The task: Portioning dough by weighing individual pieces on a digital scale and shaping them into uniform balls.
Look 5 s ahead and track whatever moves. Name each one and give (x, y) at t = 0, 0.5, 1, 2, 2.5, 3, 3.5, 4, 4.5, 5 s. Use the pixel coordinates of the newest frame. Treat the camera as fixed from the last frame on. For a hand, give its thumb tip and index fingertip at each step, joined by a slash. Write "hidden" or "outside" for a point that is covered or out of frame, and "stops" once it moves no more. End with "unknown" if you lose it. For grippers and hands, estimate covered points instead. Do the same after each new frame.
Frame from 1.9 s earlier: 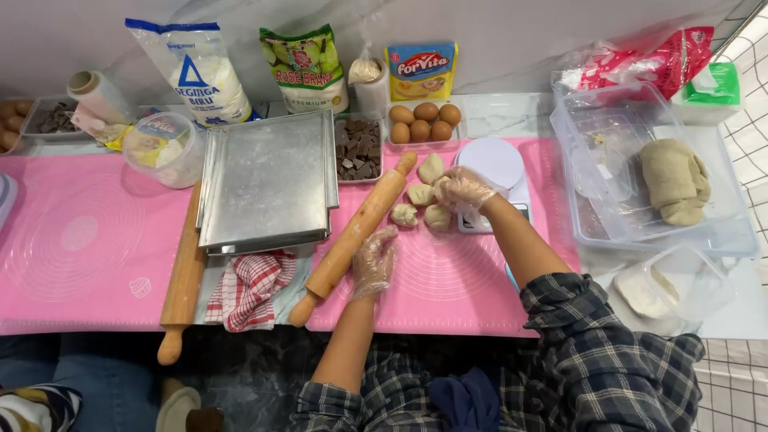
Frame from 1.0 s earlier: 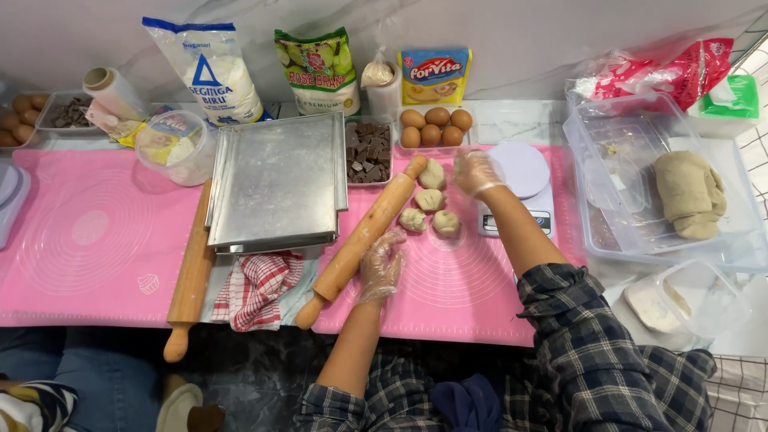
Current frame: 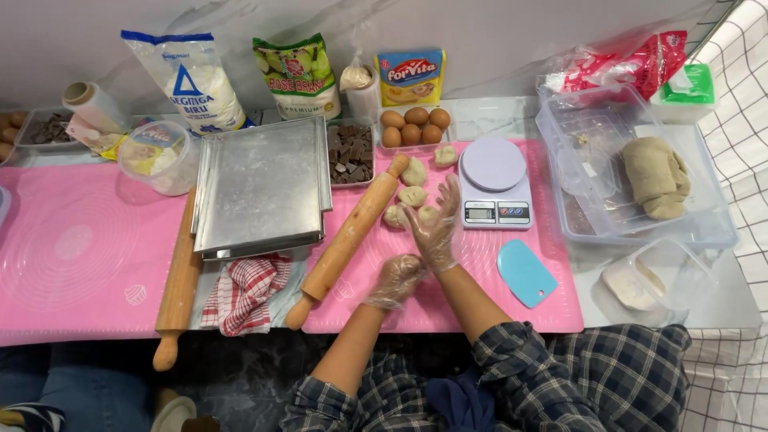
large dough lump: (655, 176) (655, 176) (647, 159) (642, 164) (631, 159) (659, 164) (694, 142) (601, 191) (441, 265) (426, 280)
left hand: (428, 273)/(427, 270) (381, 197)/(395, 195) (390, 236)/(391, 237) (391, 244)/(390, 240) (391, 242)/(391, 239) (391, 242)/(388, 239) (392, 242)/(393, 242) (414, 253)/(402, 229) (435, 287)/(430, 248) (429, 325)/(417, 243)
right hand: (403, 203)/(453, 175) (667, 147)/(705, 141) (643, 169)/(664, 156) (616, 161)/(663, 146) (617, 167)/(658, 138) (648, 149)/(656, 146) (710, 129)/(706, 137) (642, 172)/(613, 201) (454, 267)/(464, 226) (451, 306)/(439, 251)

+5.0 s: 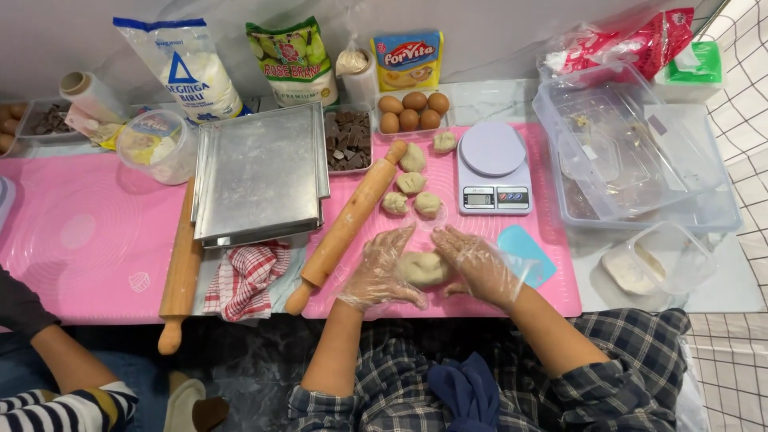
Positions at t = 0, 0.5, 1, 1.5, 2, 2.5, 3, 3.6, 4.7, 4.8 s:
large dough lump: (422, 268) (433, 264) (444, 257) (445, 260) (433, 264) (435, 268) (428, 269) (431, 262) (438, 262) (438, 261)
blue dough scraper: (528, 254) (528, 254) (528, 254) (517, 250) (469, 245) (450, 243) (433, 231) (449, 246) (520, 250) (520, 241)
left hand: (424, 312)/(412, 231) (442, 290)/(433, 252) (451, 275)/(443, 248) (451, 281)/(452, 250) (422, 268)/(420, 257) (448, 282)/(446, 258) (448, 285)/(442, 264) (444, 276)/(435, 257) stops
right hand: (447, 293)/(435, 239) (448, 272)/(446, 248) (464, 271)/(451, 233) (505, 271)/(547, 246) (470, 252)/(479, 237) (454, 258)/(460, 245) (438, 228)/(445, 250) (448, 247)/(452, 260) (522, 261)/(541, 238) (508, 267)/(527, 226)

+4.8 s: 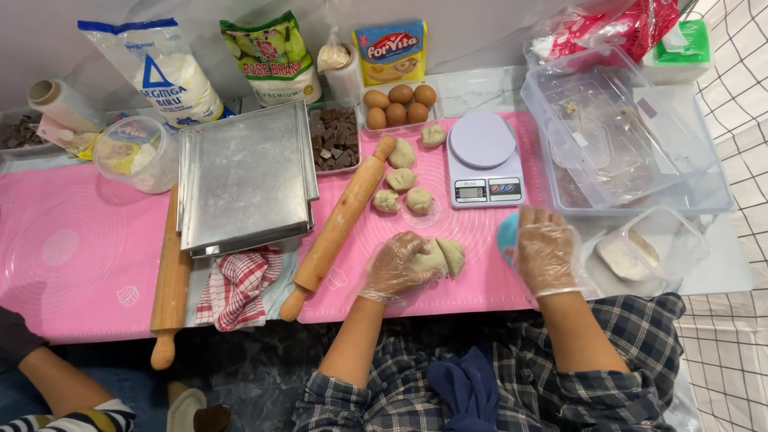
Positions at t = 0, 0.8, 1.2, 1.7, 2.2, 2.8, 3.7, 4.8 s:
blue dough scraper: (511, 236) (534, 242) (534, 242) (534, 242) (534, 242) (534, 242) (534, 242) (516, 242)
rounded dough portion: (452, 254) (478, 233) (473, 239) (467, 241) (485, 235) (473, 236) (491, 136) (489, 140)
left hand: (437, 272)/(425, 255) (437, 271)/(426, 254) (437, 272)/(425, 254) (437, 273)/(426, 255) (436, 271)/(426, 254) (434, 271)/(424, 254) (437, 271)/(426, 254) (407, 272)/(397, 218)
right hand: (502, 259)/(519, 218) (474, 251)/(470, 219) (473, 255)/(471, 226) (462, 252)/(460, 222) (477, 220)/(479, 235) (483, 224)/(486, 216) (497, 143)/(509, 134) (513, 270)/(541, 231)

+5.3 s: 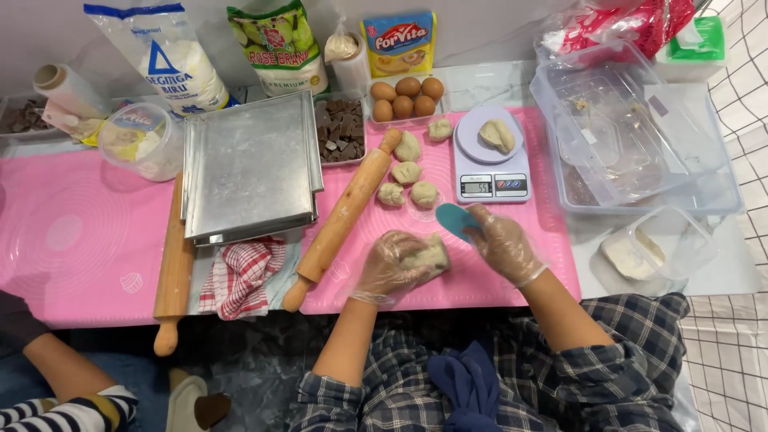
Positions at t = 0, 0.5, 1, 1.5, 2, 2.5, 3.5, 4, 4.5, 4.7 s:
blue dough scraper: (458, 222) (428, 237) (440, 232) (513, 250) stops
right hand: (466, 233)/(466, 215) (441, 246)/(438, 238) (453, 242)/(448, 227) (435, 246)/(423, 232) (511, 174)/(514, 166) (507, 117)/(505, 116) (581, 145)/(584, 144) (575, 147)/(574, 143) (527, 136)/(525, 126) (495, 126)/(494, 116)

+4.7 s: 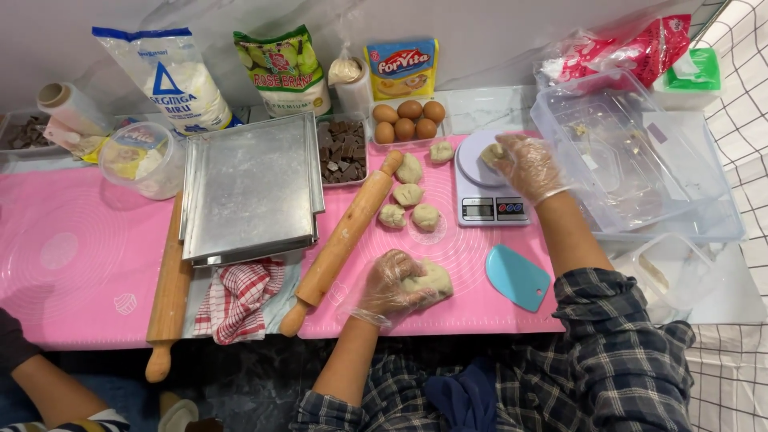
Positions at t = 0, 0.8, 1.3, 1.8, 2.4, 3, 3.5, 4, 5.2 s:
blue dough scraper: (517, 277) (517, 277) (517, 277) (517, 277) (502, 270) (512, 274) (437, 262) (421, 251) (427, 253)
rounded dough portion: (493, 155) (521, 177) (490, 165) (439, 159) (438, 177) stops
left hand: (435, 291)/(421, 276) (432, 290)/(419, 274) (434, 290)/(420, 275) (435, 290)/(420, 276) (436, 309)/(433, 255) (435, 287)/(426, 243) (433, 292)/(430, 261) (432, 294)/(427, 268) (436, 294)/(422, 262)
right hand: (494, 151)/(493, 141) (522, 152)/(520, 141) (500, 133)/(490, 162) (440, 139)/(432, 154) (497, 298)/(520, 251) (504, 273)/(518, 246) (435, 262)/(441, 250) (429, 252)/(428, 229) (428, 240)/(430, 231)

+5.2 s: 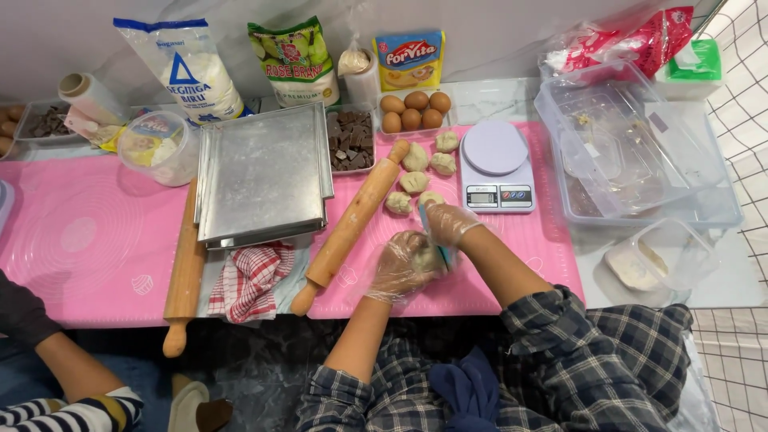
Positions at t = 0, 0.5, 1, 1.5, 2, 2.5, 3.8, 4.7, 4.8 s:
large dough lump: (426, 258) (424, 258) (428, 257) (426, 255) (423, 255) (424, 255) (426, 257) (458, 207) (526, 161)
blue dough scraper: (432, 233) (437, 241) (513, 245) (520, 238) stops
oblong dough piece: hidden hidden (448, 249) (445, 245) (471, 238) (464, 240) (462, 228) (458, 235) (458, 235)
left hand: (440, 277)/(427, 247) (434, 274)/(429, 245) (432, 276)/(428, 243) (432, 273)/(428, 242) (431, 272)/(426, 241) (431, 271)/(426, 244) (433, 276)/(426, 247) (385, 232)/(389, 221) (389, 234)/(394, 225)
right hand: (432, 227)/(434, 218) (436, 237)/(441, 226) (515, 252)/(520, 222) (441, 276)/(433, 234) (470, 255)/(469, 206) (458, 260)/(472, 242) (469, 239)/(466, 217) (441, 215)/(456, 179) (503, 168)/(524, 141)

